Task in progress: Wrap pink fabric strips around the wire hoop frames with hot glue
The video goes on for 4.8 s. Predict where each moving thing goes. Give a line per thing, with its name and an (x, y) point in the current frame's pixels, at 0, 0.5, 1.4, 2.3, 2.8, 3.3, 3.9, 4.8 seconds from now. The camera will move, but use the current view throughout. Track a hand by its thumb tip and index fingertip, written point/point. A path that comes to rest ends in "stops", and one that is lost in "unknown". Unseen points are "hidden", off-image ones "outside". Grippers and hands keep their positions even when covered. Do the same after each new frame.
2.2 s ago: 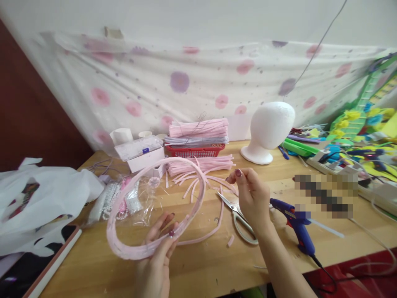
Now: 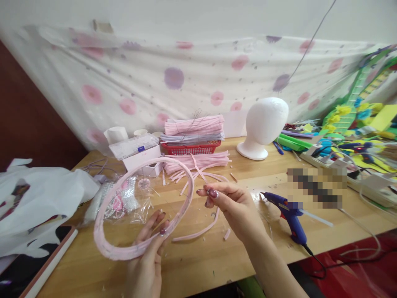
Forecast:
pink-wrapped wire hoop frame: (144, 209) (144, 206) (148, 202) hidden hidden (149, 202) (191, 236) (191, 243)
right hand: (208, 191)/(206, 187) (205, 228)/(202, 221) (199, 226)/(200, 225) (196, 269)/(211, 242) (199, 261)/(214, 239) (198, 255)/(210, 236) (230, 194)/(226, 228) (213, 211)/(215, 223)

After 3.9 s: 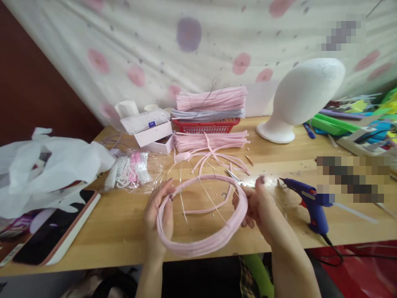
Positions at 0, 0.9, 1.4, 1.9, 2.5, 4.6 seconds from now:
pink-wrapped wire hoop frame: (202, 213) (201, 218) (225, 221) (205, 202) (139, 186) (168, 193)
long pink fuzzy strip: (217, 207) (217, 207) (217, 207) (217, 207) (224, 193) hidden
left hand: (175, 195)/(171, 184) (168, 200)/(165, 185) (197, 253)/(187, 202) (170, 223)/(173, 198) (159, 207)/(148, 193) (147, 204)/(146, 208)
right hand: (249, 177)/(239, 210) (226, 191)/(226, 203) (224, 183)/(224, 190) (232, 173)/(235, 186) (200, 207)/(201, 214) unknown

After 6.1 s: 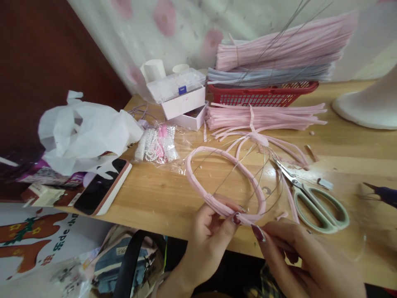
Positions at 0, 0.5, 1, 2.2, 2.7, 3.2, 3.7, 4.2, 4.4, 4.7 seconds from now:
pink-wrapped wire hoop frame: (226, 183) (230, 175) (226, 174) (260, 177) (270, 191) (261, 190) (232, 170) (237, 169) stops
long pink fuzzy strip: (290, 203) (296, 205) (298, 206) hidden hidden hidden (287, 216) stops
left hand: (237, 216)/(239, 213) (225, 207)/(223, 206) (221, 200)/(214, 196) (252, 234)/(277, 248) (264, 252)/(298, 255) (262, 255)/(289, 260) (238, 198)/(226, 197) (243, 199)/(228, 196) stops
right hand: (260, 235)/(257, 236) (276, 237)/(274, 239) (277, 227)/(280, 238) (281, 188)/(263, 188) (283, 190)/(264, 190) (284, 191)/(266, 191) (283, 185)/(279, 205) stops

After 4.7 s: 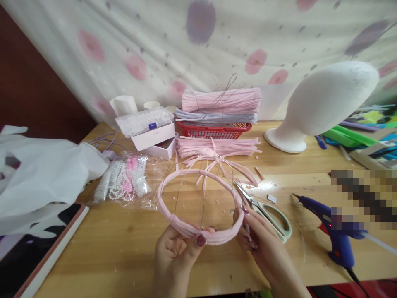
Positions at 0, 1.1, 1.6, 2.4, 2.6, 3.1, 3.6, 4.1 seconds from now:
pink-wrapped wire hoop frame: (200, 204) (199, 201) (195, 192) (198, 193) (194, 194) stops
long pink fuzzy strip: (249, 236) (252, 220) (250, 221) (241, 225) (244, 230) (243, 234) (241, 232) (240, 231)
left hand: (207, 233)/(199, 231) (203, 221)/(200, 221) (184, 213)/(170, 220) (199, 224)/(199, 221) (197, 228)/(196, 225) (198, 248)/(200, 234) (202, 251)/(205, 233) (204, 252)/(209, 232)
right hand: (242, 210)/(243, 227) (233, 237)/(235, 244) (227, 233)/(231, 244) (210, 235)/(204, 230) (212, 239)/(206, 237) (214, 248)/(206, 247) stops

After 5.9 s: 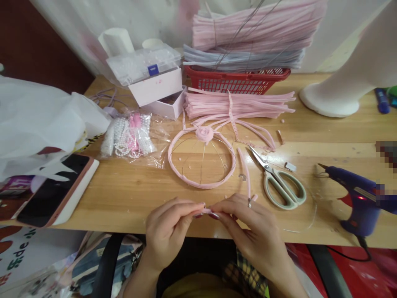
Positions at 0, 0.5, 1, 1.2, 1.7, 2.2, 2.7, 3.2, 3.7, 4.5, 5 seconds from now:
long pink fuzzy strip: (249, 192) (248, 188) (249, 187) (251, 188) (254, 190) (253, 191) (252, 190) (243, 188) (238, 189) (247, 194) (247, 196)
left hand: (193, 208)/(205, 208) (192, 189)/(197, 180) (197, 186)/(200, 184) (197, 186)/(199, 185) (196, 185)/(201, 183) (197, 185)/(201, 185) (193, 192)/(198, 190) (194, 195)/(196, 203) (196, 214)/(194, 222) (200, 228)/(195, 230) (190, 226)/(191, 233)
right hand: (216, 209)/(211, 213) (213, 187)/(207, 190) (214, 192)/(209, 192) (216, 193)/(211, 194) (215, 194)/(214, 200) (216, 194)/(215, 198) (212, 194)/(205, 193) (211, 202)/(198, 200) (217, 214)/(202, 216) (216, 228)/(202, 223) (217, 224)/(199, 224)

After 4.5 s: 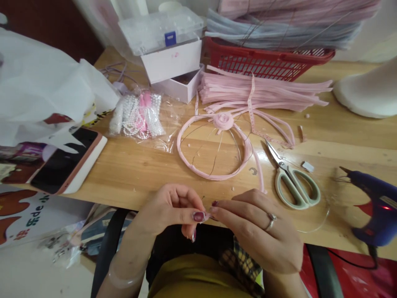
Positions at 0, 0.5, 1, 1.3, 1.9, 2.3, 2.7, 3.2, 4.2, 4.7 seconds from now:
long pink fuzzy strip: (262, 188) (263, 190) (266, 188) (267, 187) (265, 184) (266, 184) (269, 185) (277, 181) (252, 200) (242, 228)
left hand: (209, 216)/(201, 216) (199, 212)/(196, 219) (196, 193)/(204, 198) (207, 192)/(202, 198) (202, 183)/(207, 173) (206, 179)/(213, 177) (213, 181)/(215, 180) (208, 180)/(214, 181) (200, 199)/(205, 199) (196, 201)/(197, 189)
right hand: (223, 217)/(210, 211) (225, 214)/(207, 211) (224, 205)/(211, 204) (225, 201)/(214, 199) (220, 179)/(216, 181) (221, 184)/(217, 185) (228, 184)/(219, 186) (236, 180)/(231, 184) (256, 208)/(255, 208) (346, 200)/(352, 207)

